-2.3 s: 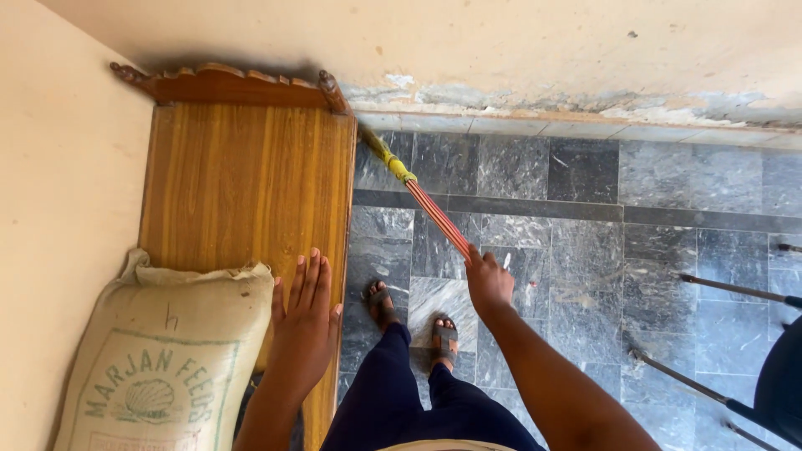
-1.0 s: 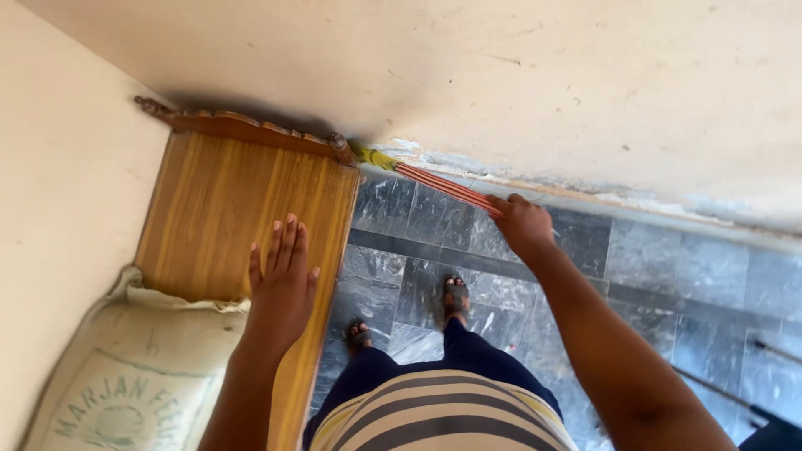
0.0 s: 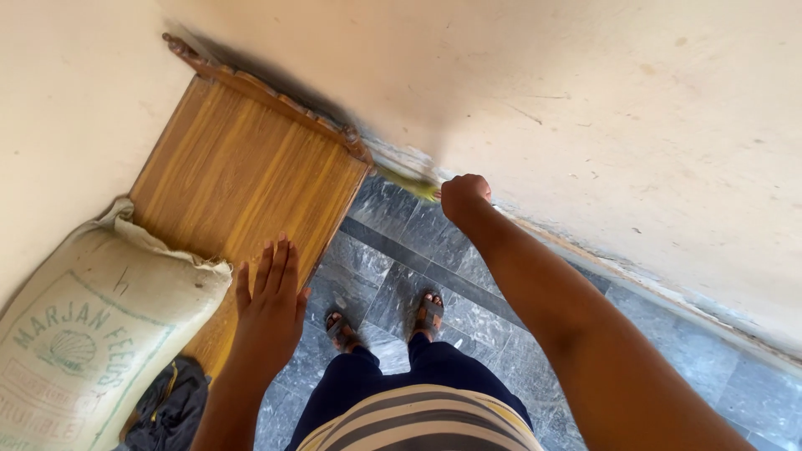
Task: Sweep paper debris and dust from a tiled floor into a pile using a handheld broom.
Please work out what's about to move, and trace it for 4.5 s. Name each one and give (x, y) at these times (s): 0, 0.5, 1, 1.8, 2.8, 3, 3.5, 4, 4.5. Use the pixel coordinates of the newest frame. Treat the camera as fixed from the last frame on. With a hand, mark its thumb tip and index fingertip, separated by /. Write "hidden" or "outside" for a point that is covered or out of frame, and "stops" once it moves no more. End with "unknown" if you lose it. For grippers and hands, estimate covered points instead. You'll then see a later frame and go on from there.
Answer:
hand broom with red-striped handle and yellow bristles: (435, 193) (469, 207) (396, 155) (389, 151) (406, 168) (398, 171) (467, 233) (424, 283) (359, 264)
left hand: (306, 290)/(291, 247) (328, 276)/(318, 229) (303, 294)/(291, 249) (304, 301)/(282, 258) (299, 303)/(278, 261) (305, 307)/(286, 263) (299, 300)/(286, 254) (262, 305)/(265, 260) (214, 335)/(226, 294)
right hand: (459, 208)/(461, 204) (565, 249)/(557, 225) (466, 193)/(460, 169) (454, 169)/(438, 157) (461, 184)/(451, 176) (452, 195)/(437, 185) (515, 254)/(513, 251) (484, 373)/(492, 367) (377, 320)/(380, 307)

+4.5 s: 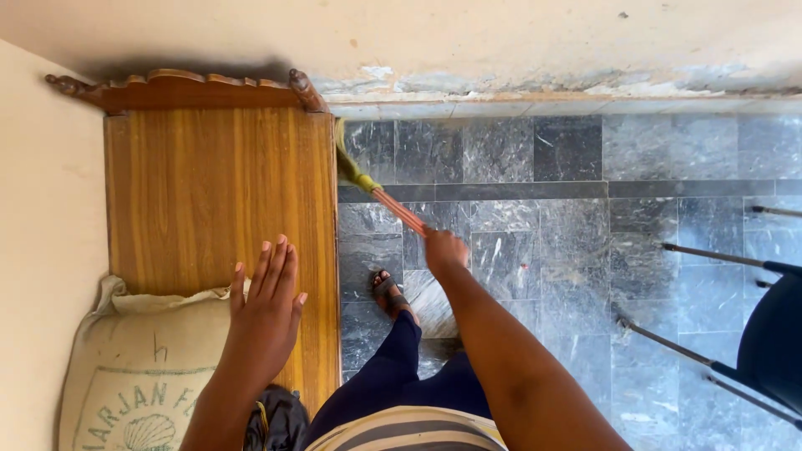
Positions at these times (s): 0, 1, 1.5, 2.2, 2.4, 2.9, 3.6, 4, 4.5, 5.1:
hand broom with red-striped handle and yellow bristles: (383, 198) (500, 211) (413, 193) (614, 176) (587, 179) (411, 232) (565, 245) (570, 213) (437, 322) (603, 289)
left hand: (302, 295)/(290, 247) (384, 271)/(385, 224) (377, 283)/(371, 231) (467, 255)/(461, 202) (457, 260)/(459, 207) (360, 353)/(355, 303) (422, 341)/(417, 291) (460, 378)/(453, 331) (451, 434)/(436, 389) outside
right hand: (429, 238)/(424, 228) (529, 312)/(532, 315) (468, 246)/(466, 228) (598, 236)/(598, 248) (584, 254)/(589, 257) (461, 296)/(462, 280) (578, 291)/(575, 293) (579, 300)/(581, 277) (501, 349)/(482, 333) (597, 346)/(599, 334)

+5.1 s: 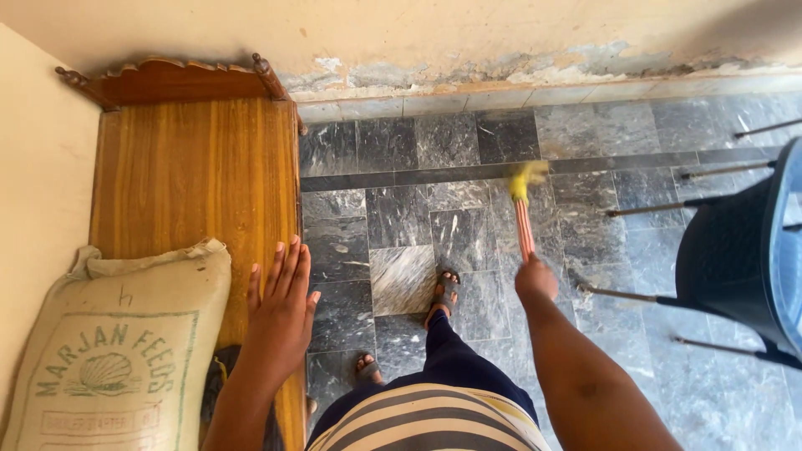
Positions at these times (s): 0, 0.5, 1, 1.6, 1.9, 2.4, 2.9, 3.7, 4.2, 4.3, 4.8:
hand broom with red-striped handle and yellow bristles: (523, 212) (346, 271) (378, 327) (522, 289) (418, 308) (386, 409) (558, 351) (364, 445) (537, 392) (540, 391) outside
left hand: (314, 295)/(302, 247) (251, 387)/(240, 341) (252, 431)/(245, 383) outside/(313, 424) outside outside outside outside outside outside outside
right hand: (525, 264)/(528, 257) (405, 332)/(404, 322) (430, 369)/(425, 358) (523, 336)/(524, 338) (458, 373)/(461, 356) (443, 433)/(430, 419) (569, 398)/(569, 396) outside (532, 444)/(540, 448) (533, 450)/outside outside

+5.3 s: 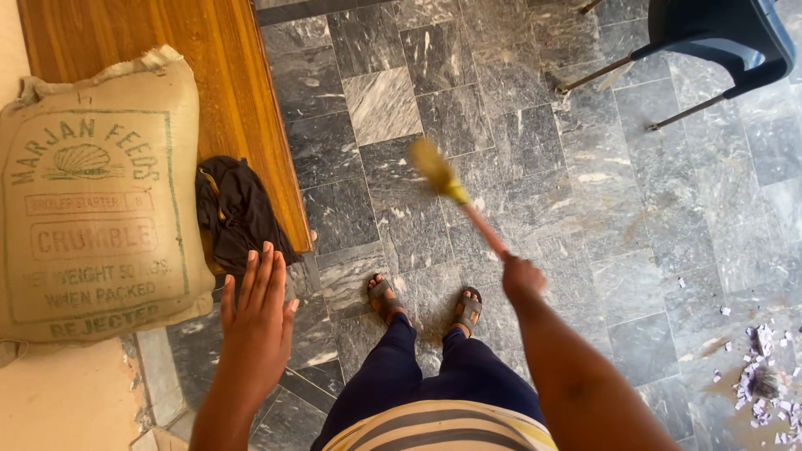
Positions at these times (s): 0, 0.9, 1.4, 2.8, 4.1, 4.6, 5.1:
hand broom with red-striped handle and yellow bristles: (471, 212) (406, 244) (529, 249) (546, 267) (553, 189) (482, 141) (408, 181)
left hand: (291, 300)/(277, 254) (419, 357)/(404, 310) (448, 358)/(434, 314) (349, 419)/(336, 374) (444, 259)/(429, 209) (429, 222)/(414, 165) (399, 127)/(382, 70)
right hand: (511, 262)/(503, 258) (475, 289)/(481, 278) (573, 290)/(566, 286) (558, 313)/(560, 309) (579, 227)/(574, 227) (526, 211)/(520, 192) (464, 199)/(455, 195)

